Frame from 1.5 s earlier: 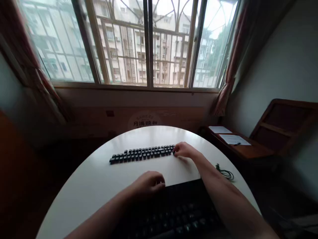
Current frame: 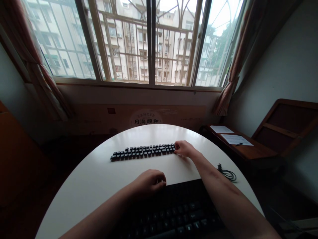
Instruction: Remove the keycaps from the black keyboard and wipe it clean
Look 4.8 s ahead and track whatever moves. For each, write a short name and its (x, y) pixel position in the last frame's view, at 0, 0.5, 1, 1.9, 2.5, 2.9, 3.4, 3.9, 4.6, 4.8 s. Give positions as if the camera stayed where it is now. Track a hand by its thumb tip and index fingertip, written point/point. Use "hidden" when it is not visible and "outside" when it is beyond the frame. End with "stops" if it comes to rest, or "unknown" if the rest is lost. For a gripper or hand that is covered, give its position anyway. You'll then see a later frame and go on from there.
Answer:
wire keycap puller: hidden (184, 135) (237, 166) (227, 178) (242, 176) (244, 145) (173, 152) hidden hidden hidden
black keycap: hidden hidden hidden hidden (224, 185) (228, 150) (168, 158) (158, 164) (161, 163) (161, 164)
left hand: (165, 185)/(165, 187) (165, 186)/(165, 188) (166, 185)/(165, 187) (167, 184)/(166, 187) (168, 184)/(165, 186) (167, 183)/(165, 183) (166, 171)/(161, 176) (162, 168)/(162, 169) stops

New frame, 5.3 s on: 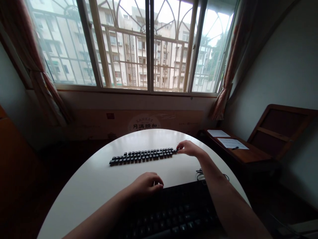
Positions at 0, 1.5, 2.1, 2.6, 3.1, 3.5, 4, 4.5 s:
wire keycap puller: hidden hidden hidden (215, 162) (226, 179) (225, 175) (223, 176) (223, 183)
left hand: (163, 187)/(164, 188) (162, 191)/(164, 192) (162, 191)/(163, 193) (162, 192)/(162, 193) (163, 193)/(159, 191) (164, 193)/(158, 191) stops

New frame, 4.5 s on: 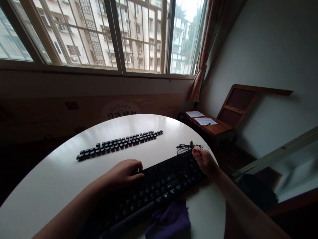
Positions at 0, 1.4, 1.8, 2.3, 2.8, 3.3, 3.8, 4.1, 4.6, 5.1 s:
wire keycap puller: (197, 153) (138, 150) (137, 148) hidden hidden hidden hidden hidden hidden hidden
black keycap: hidden (133, 160) (132, 151) (130, 152) (138, 146) (164, 137) (159, 139) (158, 138) stops
left hand: (145, 175)/(139, 176) (135, 162)/(140, 156) (132, 155)/(133, 162) (133, 153)/(132, 161) (137, 158)/(135, 166) (141, 169)/(134, 174) (141, 174)/(135, 176) stops
right hand: (193, 150)/(195, 159) (136, 158)/(134, 162) (130, 143)/(137, 151) (134, 154)/(128, 154) (140, 150)/(138, 149) (166, 140)/(165, 138) (159, 140)/(159, 138) (158, 138)/(158, 136) stops

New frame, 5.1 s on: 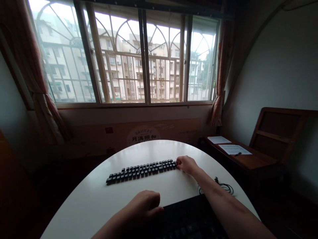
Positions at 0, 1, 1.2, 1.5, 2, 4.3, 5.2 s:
left hand: (161, 211)/(155, 210) (160, 212)/(154, 210) (160, 211)/(154, 210) (159, 211)/(154, 210) (160, 212)/(154, 210) (162, 216)/(161, 211) (160, 211)/(162, 208)

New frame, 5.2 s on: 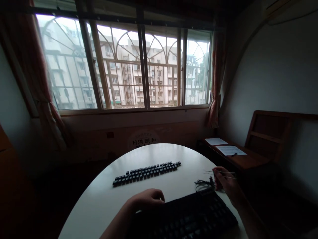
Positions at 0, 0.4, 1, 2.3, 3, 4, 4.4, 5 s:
wire keycap puller: (220, 174) (227, 177) (226, 188) (220, 191) (223, 190) (226, 185) (171, 180) (170, 182)
black keycap: hidden hidden hidden hidden hidden (213, 189) (166, 192) (166, 188)
left hand: (163, 208)/(164, 206) (158, 209)/(156, 208) (158, 210)/(150, 209) (158, 209)/(150, 208) (158, 209)/(149, 208) (161, 207)/(153, 207) (165, 191)/(167, 192) (168, 190)/(168, 189)
right hand: (215, 172)/(213, 173) (222, 175)/(218, 176) (220, 182)/(220, 189) (216, 188)/(217, 196) (221, 186)/(219, 193) (218, 183)/(217, 190) (168, 185)/(167, 191) (169, 181)/(167, 187)

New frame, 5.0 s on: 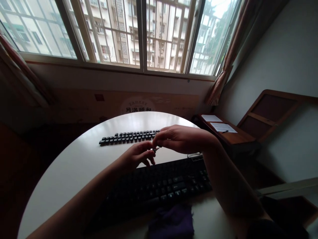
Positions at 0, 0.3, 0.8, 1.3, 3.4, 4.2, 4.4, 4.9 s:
wire keycap puller: (160, 145) (161, 142) hidden hidden hidden (178, 124) (187, 111) (235, 159)
black keycap: (154, 151) (154, 154) (145, 149) (146, 148) hidden (172, 133) hidden hidden
left hand: (156, 153)/(156, 152) (155, 153)/(155, 154) (149, 146)/(150, 146) (153, 148)/(151, 147) (156, 175)/(159, 168) (155, 175)/(159, 168) (155, 173)/(158, 168) (157, 171)/(159, 166)
right hand: (159, 144)/(155, 150) (156, 145)/(155, 155) (145, 137)/(146, 147) (150, 151)/(149, 152) unknown

